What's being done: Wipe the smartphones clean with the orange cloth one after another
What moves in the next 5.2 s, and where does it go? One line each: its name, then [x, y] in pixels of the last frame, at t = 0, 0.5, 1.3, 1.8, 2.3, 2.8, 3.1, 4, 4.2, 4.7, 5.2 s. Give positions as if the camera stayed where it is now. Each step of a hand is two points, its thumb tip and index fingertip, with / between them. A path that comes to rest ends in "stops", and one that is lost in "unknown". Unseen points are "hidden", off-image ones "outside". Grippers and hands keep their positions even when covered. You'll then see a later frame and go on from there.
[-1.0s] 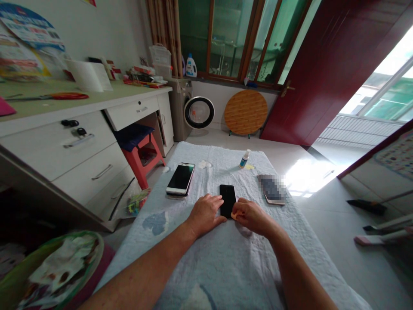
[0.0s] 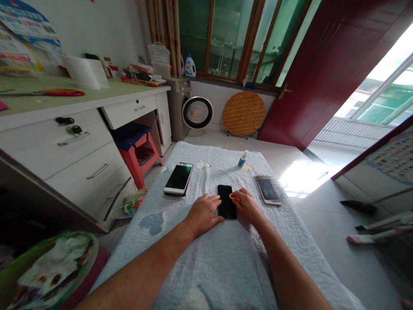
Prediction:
small orange cloth: [232, 196] [230, 211] [223, 190] [229, 193] [226, 186] [219, 187] [232, 186] [219, 192] [218, 201] [223, 206] [226, 187]
left hand: [224, 221]/[223, 204] [224, 221]/[222, 204] [224, 220]/[224, 205] [224, 221]/[223, 206] [225, 221]/[223, 206] [225, 221]/[223, 205] [225, 220]/[223, 205] [226, 220]/[219, 202] [223, 220]/[218, 195] [224, 221]/[221, 201] [225, 221]/[221, 200]
right hand: [234, 201]/[230, 199] [233, 214]/[228, 216] [226, 191]/[221, 192] [232, 194]/[226, 194] [227, 185]/[224, 186] [221, 185]/[219, 189] [232, 187]/[229, 188] [221, 191]/[217, 194] [222, 202]/[217, 207] [226, 208]/[221, 212] [228, 188]/[225, 189]

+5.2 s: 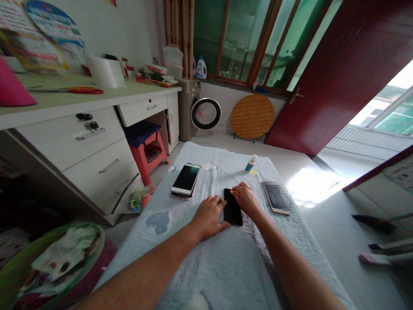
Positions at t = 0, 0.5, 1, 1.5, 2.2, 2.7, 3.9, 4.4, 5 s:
small orange cloth: [233, 191] [232, 210] [227, 189] [226, 204] [229, 197] [226, 200] [227, 189] [225, 203] [230, 196]
left hand: [231, 227]/[228, 204] [230, 227]/[228, 206] [231, 226]/[228, 206] [228, 226]/[225, 192] [230, 226]/[230, 204] [231, 227]/[231, 214] [231, 227]/[232, 213] [230, 225]/[226, 202] [231, 226]/[229, 206]
right hand: [235, 192]/[231, 193] [236, 211]/[229, 214] [229, 187]/[226, 189] [231, 207]/[224, 210] [231, 198]/[227, 199] [230, 201]/[224, 203] [230, 187]/[226, 189] [230, 206]/[224, 210] [233, 196]/[228, 197]

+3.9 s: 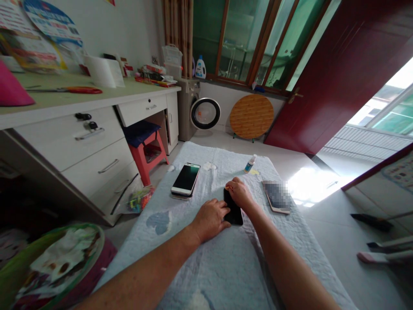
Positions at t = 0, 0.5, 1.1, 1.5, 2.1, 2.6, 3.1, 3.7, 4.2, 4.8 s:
small orange cloth: [227, 189] [225, 203] [230, 195] [230, 191] [232, 189] [236, 190] [231, 204] [239, 218] [239, 192] [242, 204]
left hand: [231, 226]/[231, 213] [230, 224]/[225, 202] [231, 226]/[229, 206] stops
right hand: [229, 187]/[225, 189] [229, 206]/[224, 209] [233, 196]/[228, 196] [232, 192]/[228, 192] [232, 187]/[230, 188] [237, 190]/[233, 190] [235, 206]/[229, 207] [242, 219]/[236, 221] [240, 193]/[235, 192] [242, 204]/[240, 208]

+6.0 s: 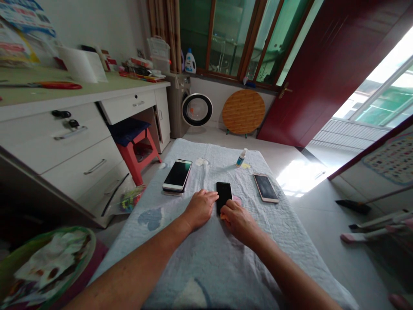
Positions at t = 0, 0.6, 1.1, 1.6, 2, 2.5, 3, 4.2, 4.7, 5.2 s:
small orange cloth: [222, 214] [219, 210] [218, 192] [215, 203] [215, 193] [215, 182] [220, 179] [226, 180] [233, 185] [235, 201]
left hand: [213, 203]/[221, 197] [212, 208]/[220, 197] [221, 214]/[219, 192] [221, 214]/[215, 183] [221, 214]/[214, 184] [222, 214]/[223, 196] stops
right hand: [224, 215]/[222, 218] [218, 211]/[218, 213] [220, 194]/[217, 196] [217, 206]/[215, 207] [217, 197]/[215, 201] [216, 182]/[215, 184] [221, 180]/[219, 181] [230, 181]/[227, 183] [233, 184]/[233, 187] [236, 200]/[235, 204]

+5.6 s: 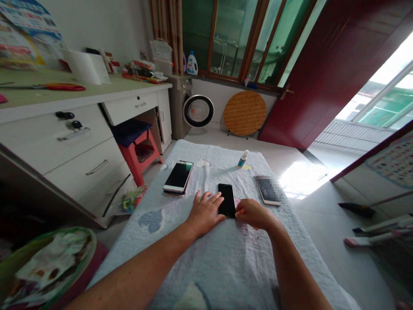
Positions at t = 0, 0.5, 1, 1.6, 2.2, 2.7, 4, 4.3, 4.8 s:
small orange cloth: [237, 214] [232, 203] [228, 199] [231, 189] [221, 183] [219, 186] [218, 196] [217, 184] [224, 182]
right hand: [241, 215]/[240, 221] [232, 204]/[232, 204] [232, 201]/[227, 200] [232, 189]/[230, 190] [223, 182]/[221, 183] [220, 184]/[218, 185] [220, 198]/[216, 199] [220, 185]/[217, 188] [226, 183]/[223, 183]

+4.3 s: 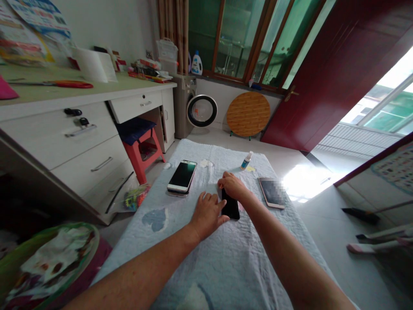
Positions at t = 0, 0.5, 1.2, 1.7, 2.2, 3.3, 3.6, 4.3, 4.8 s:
small orange cloth: [220, 185] [227, 183] [237, 188] [237, 185] [223, 181] [220, 185] [223, 181] [237, 187] [239, 204]
right hand: [223, 186]/[220, 189] [229, 183]/[226, 184] [238, 188]/[237, 190] [238, 186]/[236, 187] [224, 182]/[222, 183] [222, 186]/[220, 189] [225, 183]/[221, 184] [238, 186]/[237, 188] [240, 204]/[239, 206]

